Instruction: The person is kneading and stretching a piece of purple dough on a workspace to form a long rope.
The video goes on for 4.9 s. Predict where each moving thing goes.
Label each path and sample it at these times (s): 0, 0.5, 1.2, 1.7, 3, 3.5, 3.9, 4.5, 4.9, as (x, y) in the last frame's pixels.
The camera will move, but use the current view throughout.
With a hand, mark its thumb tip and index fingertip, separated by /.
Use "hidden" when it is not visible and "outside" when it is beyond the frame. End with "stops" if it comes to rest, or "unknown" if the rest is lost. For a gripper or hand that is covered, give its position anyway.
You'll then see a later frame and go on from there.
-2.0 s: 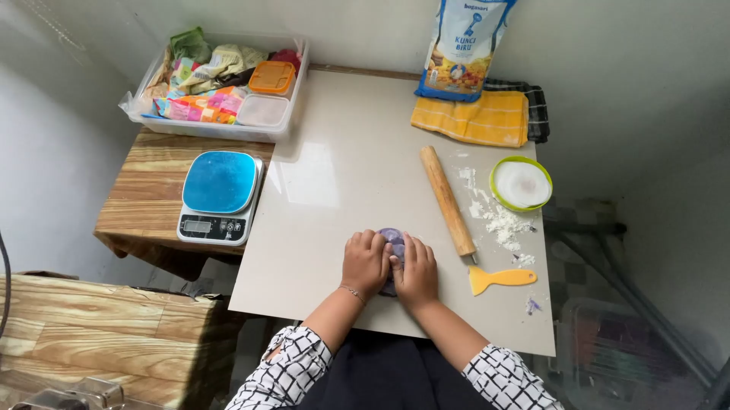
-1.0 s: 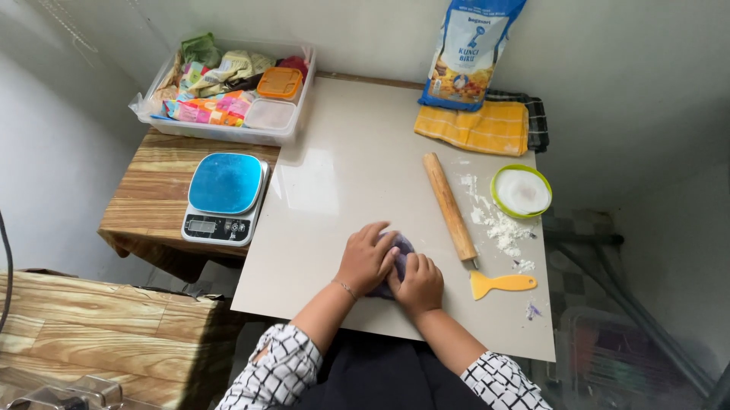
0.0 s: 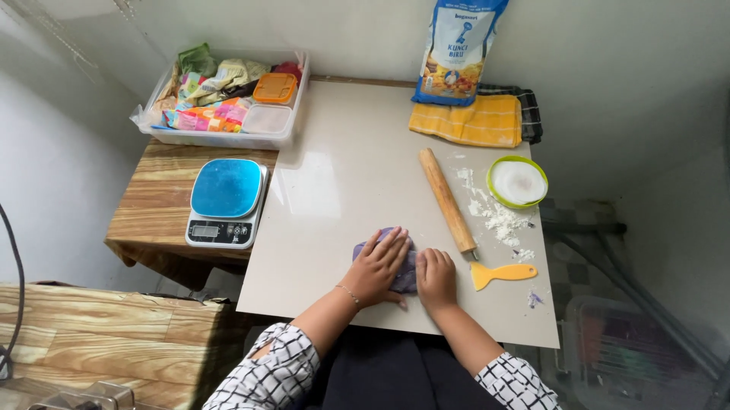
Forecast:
purple dough: (388, 261) (386, 252) (387, 258) (390, 259) (392, 259) (383, 246) stops
left hand: (402, 313)/(409, 242) (425, 283)/(413, 254) (422, 292)/(419, 247) (425, 264)/(422, 264) (431, 256)/(429, 263) (418, 255)/(416, 253) (407, 259)/(412, 246) (403, 267)/(407, 254) (410, 269)/(410, 260)
right hand: (420, 254)/(423, 265) (427, 245)/(427, 256) (432, 243)/(429, 263) (454, 252)/(439, 262) (449, 251)/(440, 262) (423, 260)/(429, 241) (425, 247)/(425, 261) (426, 258)/(427, 261) (419, 264)/(420, 259)

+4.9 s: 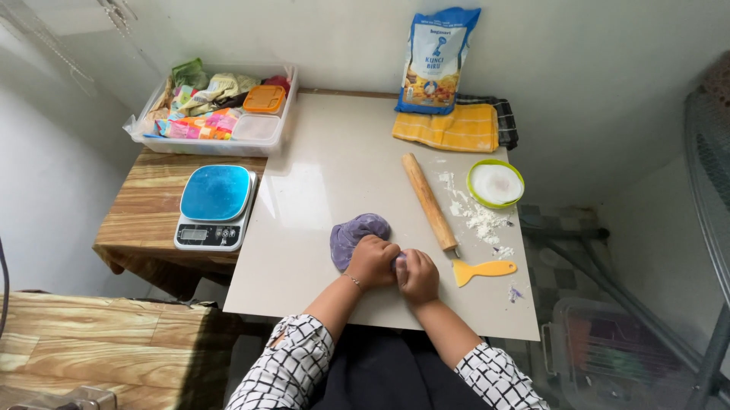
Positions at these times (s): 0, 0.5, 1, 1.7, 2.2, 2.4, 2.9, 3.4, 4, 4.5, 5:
purple dough: (367, 246) (371, 246) (374, 240) (384, 250) (387, 235) (381, 239) (377, 233) (390, 246) (362, 243) (356, 248) (354, 250)
left hand: (394, 266)/(394, 258) (387, 265)/(382, 248) (390, 261)/(380, 247) (377, 266)/(381, 235) (387, 256)/(383, 238) (386, 249)/(382, 237) (384, 242)/(382, 239) (374, 258)/(378, 250) (340, 246)/(342, 239) (387, 268)/(369, 232) (393, 254)/(380, 253)
right hand: (401, 260)/(403, 256) (420, 247)/(412, 269) (400, 266)/(410, 235) (414, 243)/(412, 258) (406, 233)/(401, 205) (363, 258)/(372, 231) (371, 225)/(378, 220) (409, 230)/(414, 225) (391, 255)/(406, 253) (396, 256)/(397, 242) (392, 244)/(395, 245)

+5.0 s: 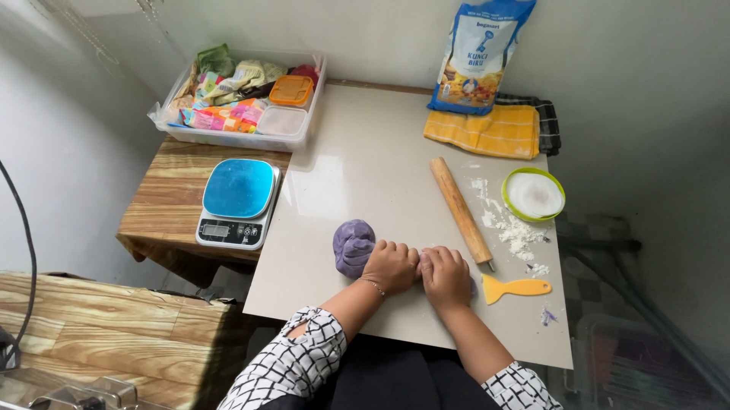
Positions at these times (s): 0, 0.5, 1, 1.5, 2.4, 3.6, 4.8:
purple dough: (381, 257) (396, 265) (396, 265) (390, 259) (391, 258) (394, 253) (391, 247)
left hand: (422, 264)/(407, 262) (398, 280)/(386, 229) (354, 286)/(371, 240) (370, 280)/(350, 256) (399, 246)/(385, 246) (373, 227)/(366, 234) (387, 230)/(377, 235)
right hand: (423, 256)/(425, 255) (418, 259)/(431, 276) (376, 261)/(391, 234) (379, 246)/(395, 255) (405, 236)/(403, 250) (365, 262)/(379, 241) (393, 241)/(398, 241)

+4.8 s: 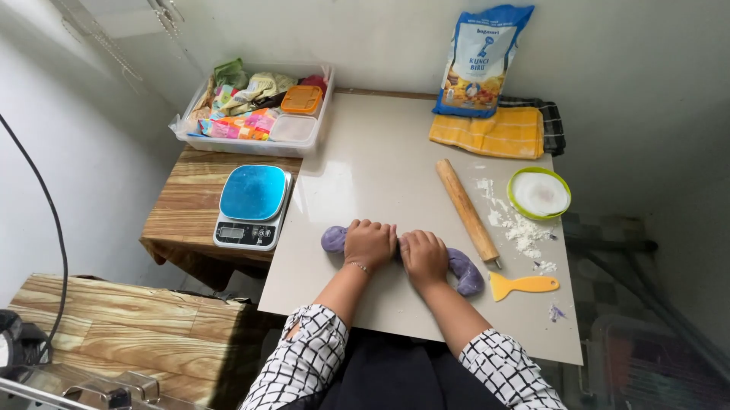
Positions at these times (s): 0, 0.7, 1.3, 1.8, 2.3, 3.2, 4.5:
left hand: (395, 230)/(385, 236) (393, 266)/(382, 247) (402, 240)/(393, 250) (378, 258)/(361, 227) (368, 258)/(349, 239) (375, 247)/(370, 229) (332, 247)/(329, 235)
right hand: (400, 240)/(405, 241) (404, 242)/(410, 253) (411, 248)/(409, 246) (414, 246)/(416, 248) (419, 240)/(430, 248) (366, 250)/(377, 243) (343, 274)/(352, 247)

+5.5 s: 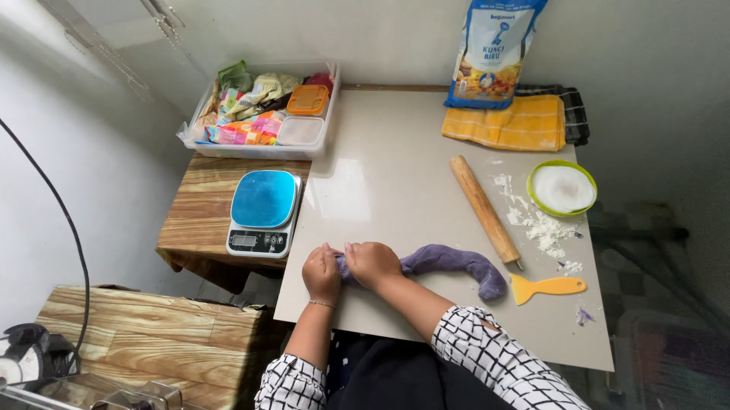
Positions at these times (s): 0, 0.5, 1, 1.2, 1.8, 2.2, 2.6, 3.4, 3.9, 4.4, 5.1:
left hand: (326, 245)/(341, 256) (381, 270)/(365, 245) (367, 229)/(364, 236) (369, 226)/(361, 232) (397, 236)/(386, 247) (385, 240)/(386, 243) (354, 269)/(347, 225) (359, 274)/(351, 234) (345, 264)/(309, 248) (375, 272)/(330, 237) (397, 244)/(370, 239)
right hand: (344, 248)/(357, 259) (396, 230)/(399, 235) (407, 242)/(415, 249) (409, 241)/(418, 249) (413, 240)/(420, 249) (426, 236)/(427, 244) (373, 268)/(375, 231) (362, 252)/(369, 235) (359, 287)/(366, 251) (365, 289)/(361, 252) (364, 270)/(371, 261)

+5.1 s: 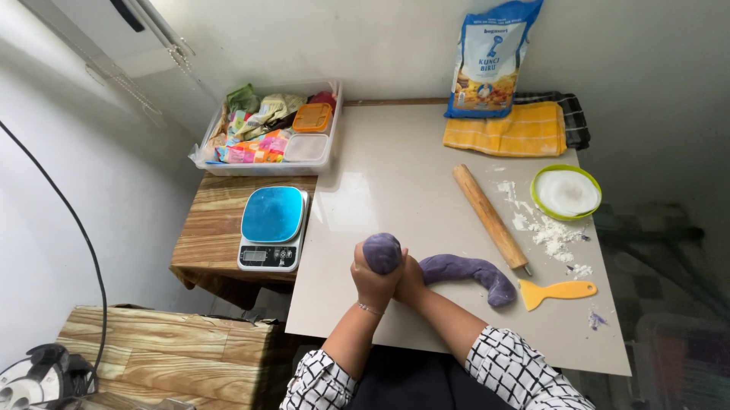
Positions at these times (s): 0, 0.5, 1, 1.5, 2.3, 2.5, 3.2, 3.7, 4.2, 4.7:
left hand: (405, 253)/(377, 249) (389, 249)/(364, 246) (366, 263)/(356, 233) (398, 271)/(386, 235) (381, 252)/(374, 237) (368, 247)/(361, 243) (367, 244)/(348, 207) (387, 238)/(375, 226) (390, 229)/(386, 226) (390, 233)/(382, 231)
right hand: (374, 280)/(380, 272) (375, 278)/(379, 274) (366, 294)/(369, 269) (377, 284)/(377, 276) (363, 275)/(366, 274) (359, 273)/(362, 271) (359, 259)/(366, 229) (391, 202)/(399, 198) (388, 216)/(395, 220) (393, 207)/(399, 217)

